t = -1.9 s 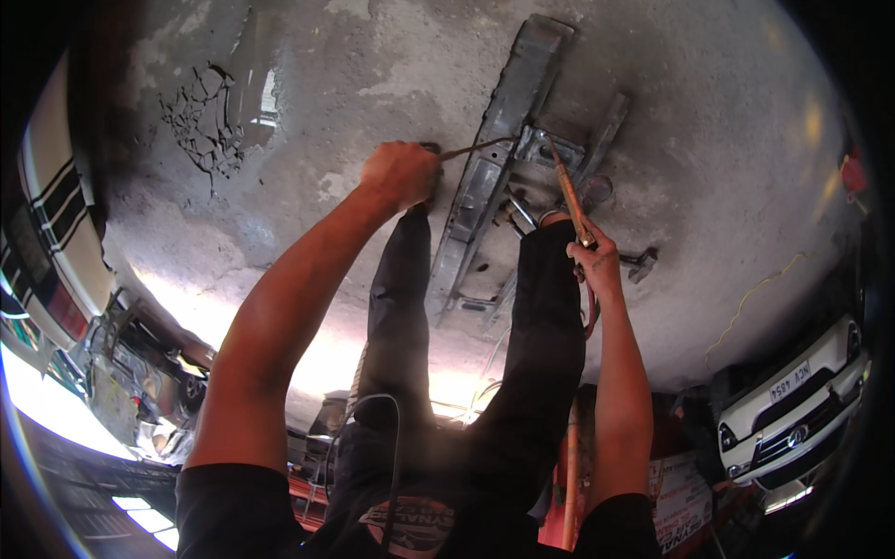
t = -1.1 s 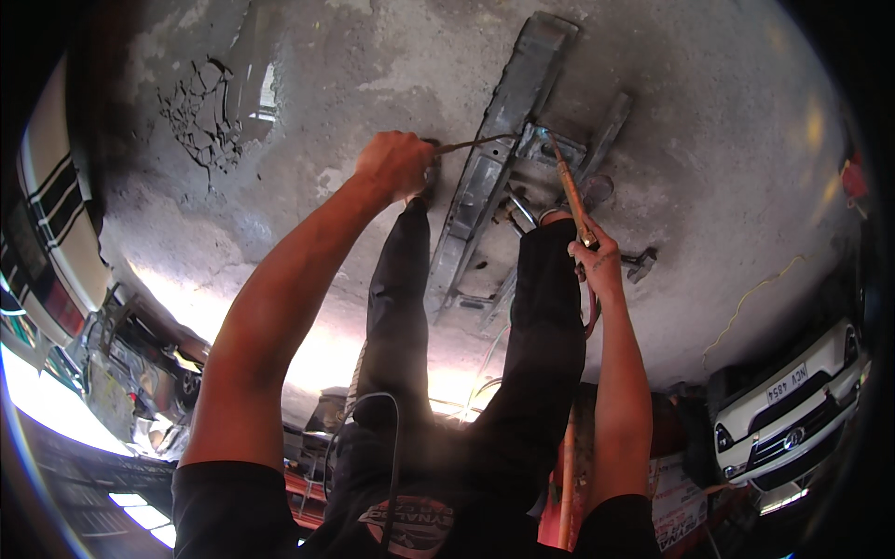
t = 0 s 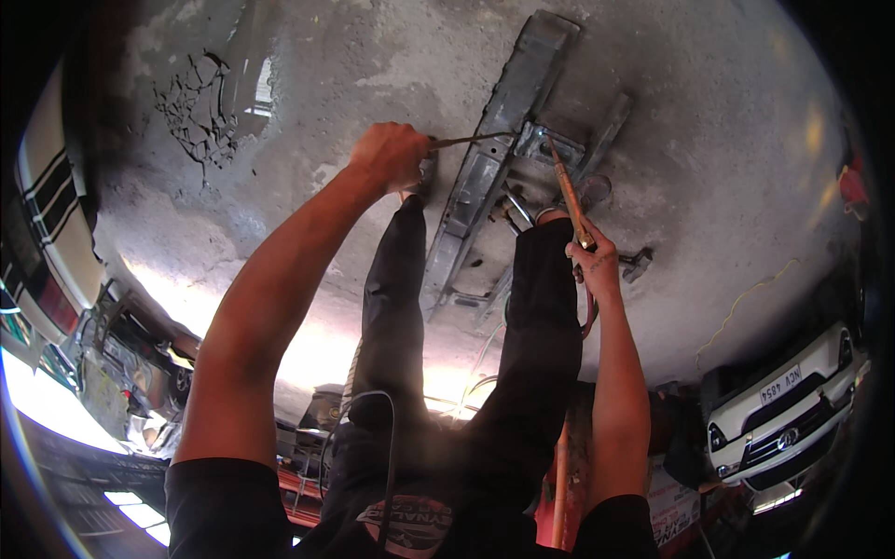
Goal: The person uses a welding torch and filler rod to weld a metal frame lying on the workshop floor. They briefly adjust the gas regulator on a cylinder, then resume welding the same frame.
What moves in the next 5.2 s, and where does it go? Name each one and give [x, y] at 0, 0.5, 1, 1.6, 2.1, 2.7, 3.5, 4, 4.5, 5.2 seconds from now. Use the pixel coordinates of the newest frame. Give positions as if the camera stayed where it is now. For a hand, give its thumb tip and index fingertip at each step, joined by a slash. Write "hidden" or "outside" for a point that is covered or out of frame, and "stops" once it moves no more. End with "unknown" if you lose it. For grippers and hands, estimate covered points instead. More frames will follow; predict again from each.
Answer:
brass gas welding torch: [571, 203] [572, 200] [568, 202] [566, 204] [564, 211] stops
left hand: [406, 171]/[414, 158] [397, 163]/[419, 154] [395, 161]/[417, 153] [394, 159]/[415, 152] [392, 156]/[414, 150] [393, 155]/[415, 147] [390, 152]/[409, 146] stops
right hand: [571, 247]/[579, 217] [571, 245]/[580, 215] [573, 243]/[578, 222] [573, 245]/[576, 225] [570, 250]/[573, 231] [569, 253]/[572, 232] [563, 268]/[571, 236] [563, 267]/[571, 237] [564, 267]/[571, 236] [568, 256]/[571, 238]

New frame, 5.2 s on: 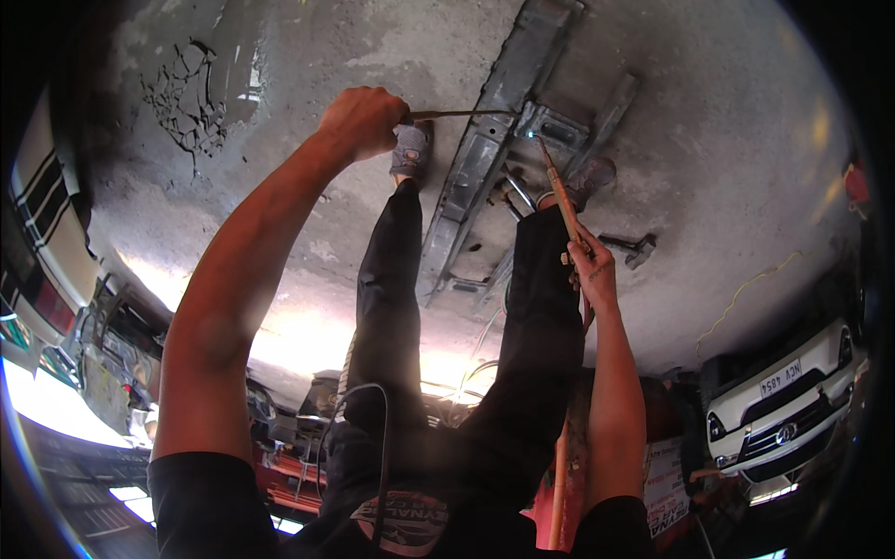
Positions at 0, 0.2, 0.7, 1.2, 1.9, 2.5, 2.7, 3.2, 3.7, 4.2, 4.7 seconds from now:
right hand: [572, 244]/[574, 225] [573, 245]/[575, 225] [573, 245]/[575, 224] [574, 247]/[576, 225] [572, 249]/[574, 228] [573, 250]/[575, 227] [573, 250]/[575, 228] [570, 248]/[574, 227] [564, 260]/[572, 229] [563, 262]/[571, 229] [571, 253]/[575, 229]

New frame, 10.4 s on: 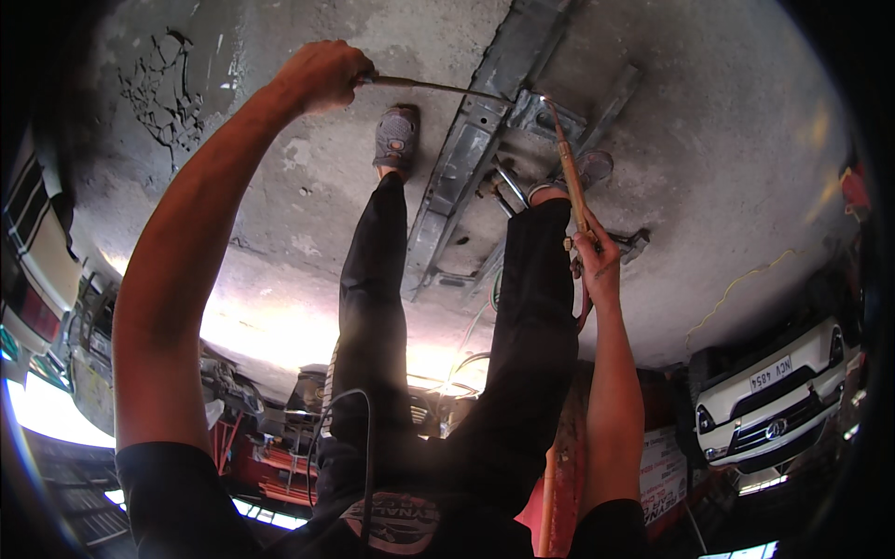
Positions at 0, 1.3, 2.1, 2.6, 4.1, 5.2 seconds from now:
thin metal rod with bent tip: [428, 85] [424, 82] [423, 82] [453, 112] [465, 128] [450, 123]
left hand: [344, 83]/[362, 76] [345, 78]/[361, 71] [343, 72]/[357, 71] [391, 146]/[399, 143] [397, 183]/[410, 177] [370, 162]/[394, 156]

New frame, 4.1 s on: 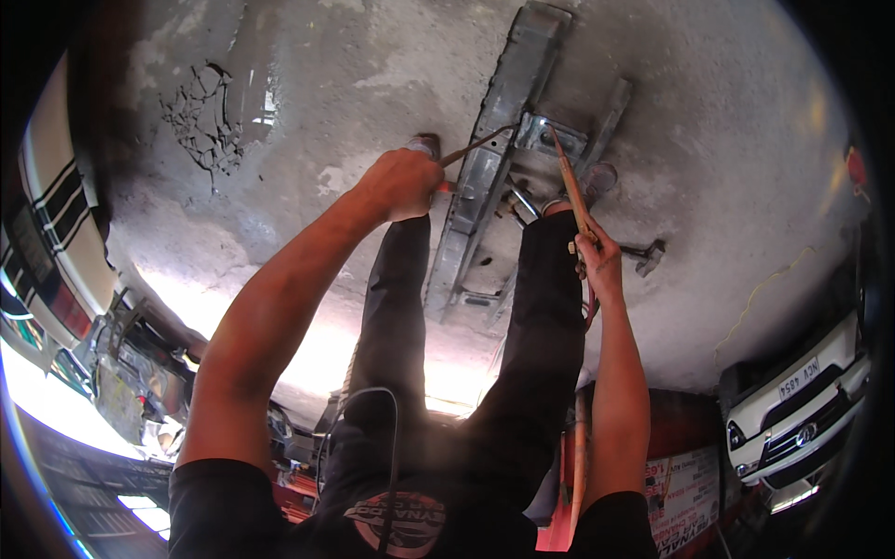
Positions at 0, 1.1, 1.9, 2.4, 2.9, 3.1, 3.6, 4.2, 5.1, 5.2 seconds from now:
brass gas welding torch: [573, 193] [571, 197] [566, 204] [562, 206] [563, 209] [567, 200] [570, 193] stops
thin metal rod with bent tip: [471, 147] [459, 143] [455, 139] [451, 137] [449, 137] stops
left hand: [417, 195]/[428, 190] [393, 177]/[414, 173] [387, 172]/[406, 169] [384, 166]/[403, 163] [381, 163]/[400, 161] [385, 166]/[400, 160] [388, 167]/[401, 160] [380, 163]/[398, 159] stops

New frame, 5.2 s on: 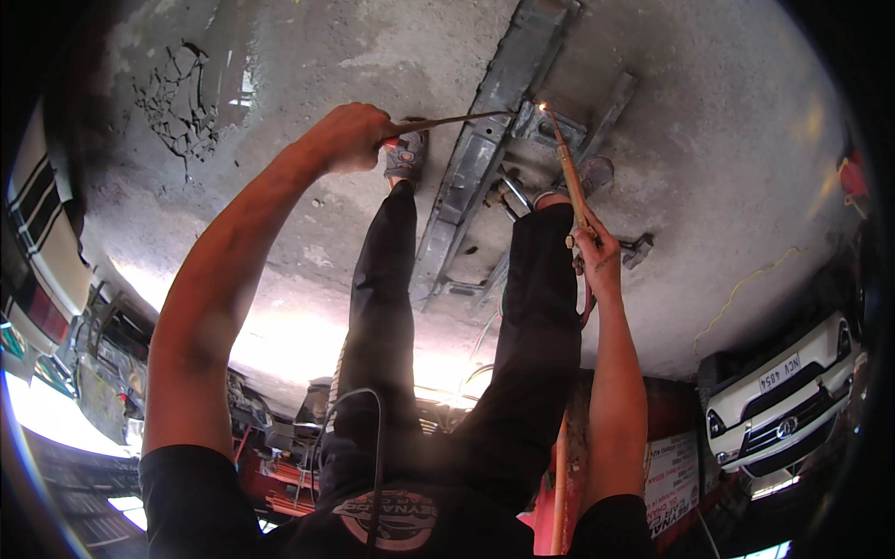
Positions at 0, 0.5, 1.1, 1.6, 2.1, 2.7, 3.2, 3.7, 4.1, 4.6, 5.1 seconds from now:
brass gas welding torch: [573, 182] [568, 188] [565, 196] [563, 198] [565, 202] [561, 208] [570, 211] [573, 216] [580, 220] [570, 206] [570, 195]
thin metal rod with bent tip: [441, 122] [440, 120] [437, 121] [442, 121] [456, 136] [453, 184] [452, 175] [471, 169] [479, 158] [453, 139] [458, 145]
left hand: [367, 145]/[385, 144] [364, 145]/[385, 143] [360, 143]/[389, 138] [366, 143]/[387, 141] [404, 182]/[414, 178] [433, 245]/[433, 246] [426, 237]/[429, 236] [447, 237]/[451, 231] [444, 213]/[451, 209] [396, 174]/[410, 160] [407, 187]/[421, 172]
right hand: [578, 231]/[581, 209] [576, 237]/[578, 216] [573, 245]/[575, 223] [571, 248]/[574, 224] [572, 255]/[575, 231] [564, 266]/[572, 239] [568, 271]/[578, 244] [567, 282]/[580, 254] [571, 282]/[583, 255] [572, 259]/[578, 236] [573, 246]/[579, 223]

